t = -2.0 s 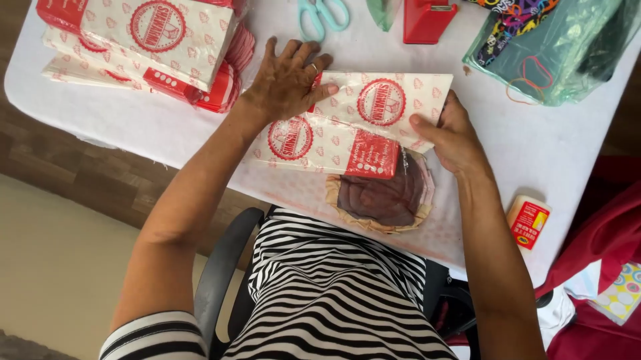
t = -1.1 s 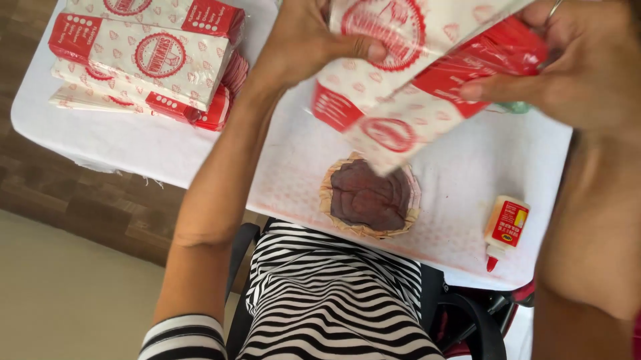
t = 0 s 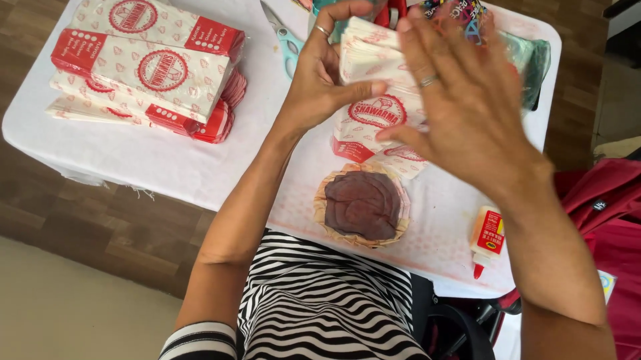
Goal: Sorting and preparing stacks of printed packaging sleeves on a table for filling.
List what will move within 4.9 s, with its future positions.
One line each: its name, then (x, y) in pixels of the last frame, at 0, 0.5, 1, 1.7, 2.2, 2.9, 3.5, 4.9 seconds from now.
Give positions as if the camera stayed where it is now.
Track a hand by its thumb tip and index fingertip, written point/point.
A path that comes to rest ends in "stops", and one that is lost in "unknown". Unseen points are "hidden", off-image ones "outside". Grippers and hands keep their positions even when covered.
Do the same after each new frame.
plastic-wrapped pack of red and white shawarma sleeves: (389, 110) (431, 115) (417, 112) (415, 116) (412, 116) (414, 111) (406, 114) (377, 65)
left hand: (386, 87)/(365, 12) (450, 124)/outside (406, 92)/(406, 59) (405, 96)/(384, 71) (351, 70)/(348, 58) (338, 46)/(336, 38) (341, 74)/(341, 59) unknown
right hand: (384, 127)/(414, 10) (451, 111)/(463, 10) (458, 97)/(473, 60) (470, 85)/(479, 93) (479, 96)/(496, 102) (480, 100)/(481, 92) (477, 98)/(482, 92) (449, 105)/(446, 78)

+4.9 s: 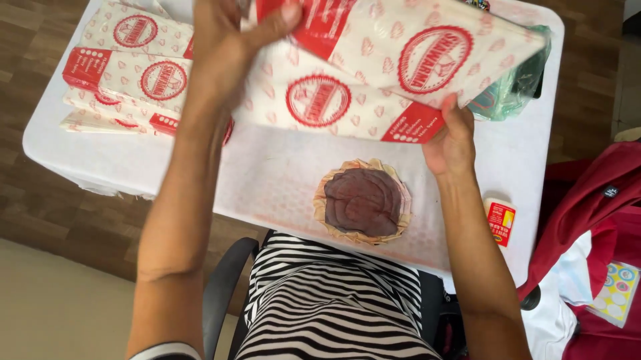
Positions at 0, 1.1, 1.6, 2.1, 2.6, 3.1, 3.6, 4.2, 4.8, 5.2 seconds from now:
plastic-wrapped pack of red and white shawarma sleeves: (371, 65) (358, 130) (357, 140) (369, 130) (384, 129) (370, 144) (387, 137) stops
right hand: (444, 100)/(441, 73) (385, 169)/(394, 132) (388, 195)/(385, 161) (426, 134)/(432, 129) (433, 153)/(479, 116) (426, 149)/(423, 154) (429, 157)/(451, 126) (425, 141)/(463, 120) (433, 154)/(470, 119) (435, 158)/(466, 126)

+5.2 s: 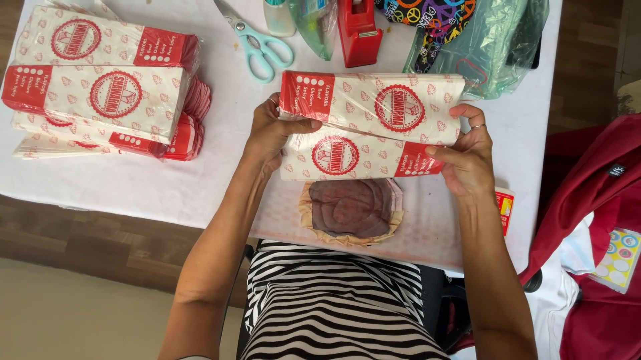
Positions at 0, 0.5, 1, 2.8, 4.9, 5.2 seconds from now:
plastic-wrapped pack of red and white shawarma sleeves: (368, 127) (361, 129) (355, 129) (375, 98) (366, 84) (363, 79)
left hand: (322, 125)/(302, 98) (323, 116)/(307, 107) (321, 112)/(305, 100) (363, 89)/(371, 19) (311, 4)/(298, 19) outside/(277, 0)
right hand: (424, 149)/(456, 111) (421, 137)/(433, 115) (385, 157)/(405, 115) (436, 40)/(464, 20) outside (428, 4)/outside

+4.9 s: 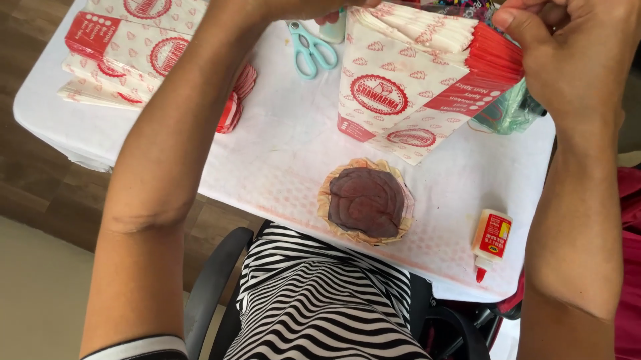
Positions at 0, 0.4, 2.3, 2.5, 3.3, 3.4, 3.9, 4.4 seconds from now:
plastic-wrapped pack of red and white shawarma sleeves: (416, 88) (421, 79) (409, 85) (405, 81) (419, 82) (423, 85) (430, 91) (430, 90)
left hand: (388, 10)/(371, 21) outside (394, 19)/(396, 4) unknown
right hand: (504, 9)/(510, 13) (493, 26)/(497, 2) (383, 44)/outside (407, 58)/outside (494, 73)/(520, 71) (494, 81)/(517, 77) (492, 78)/(506, 74) (492, 86)/(516, 88)

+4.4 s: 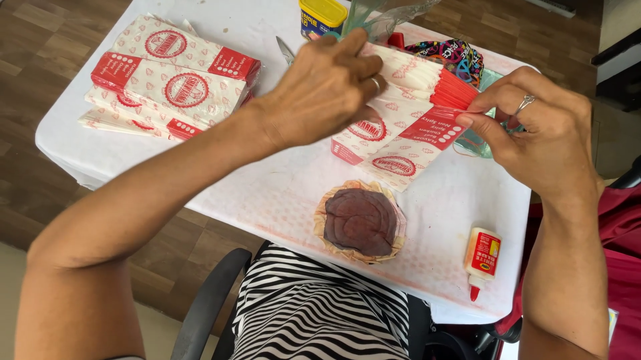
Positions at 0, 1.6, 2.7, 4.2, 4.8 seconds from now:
plastic-wrapped pack of red and white shawarma sleeves: (403, 118) (375, 116) (393, 92) (359, 149) (359, 149)
left hand: (373, 93)/(352, 91) (389, 126)/(416, 56) (340, 48)/(319, 22) (318, 124)/(312, 128) (312, 111)/(307, 132)
right hand: (455, 114)/(474, 116) (436, 101)/(447, 104) (433, 132)/(453, 107) (378, 155)/(391, 130) (381, 157)/(395, 129)

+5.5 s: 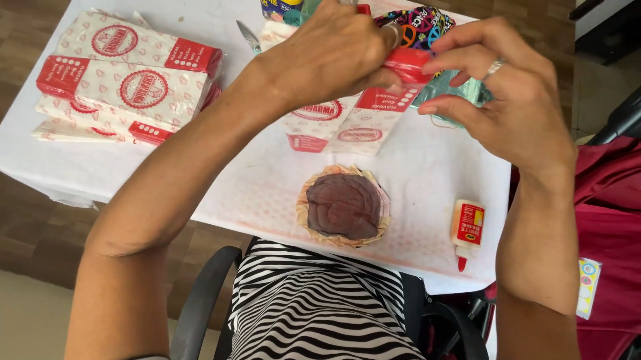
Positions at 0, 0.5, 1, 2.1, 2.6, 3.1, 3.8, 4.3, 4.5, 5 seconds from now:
plastic-wrapped pack of red and white shawarma sleeves: (356, 100) (353, 112) (355, 119) (452, 92) (361, 185) (440, 141) (366, 90) (364, 101) (369, 95) (360, 107)
left hand: (401, 85)/(370, 52) (400, 111)/(368, 64) (369, 122)/(379, 73) (453, 122)/(441, 38) unknown
right hand: (416, 104)/(427, 66) (422, 97)/(422, 89) (430, 111)/(426, 92) (482, 22)/(507, 19) (512, 138)/(489, 126) (495, 77)/(490, 63) (464, 10)/(478, 14) (473, 29)/(483, 20) (445, 84)/(467, 4) (431, 108)/(437, 82)

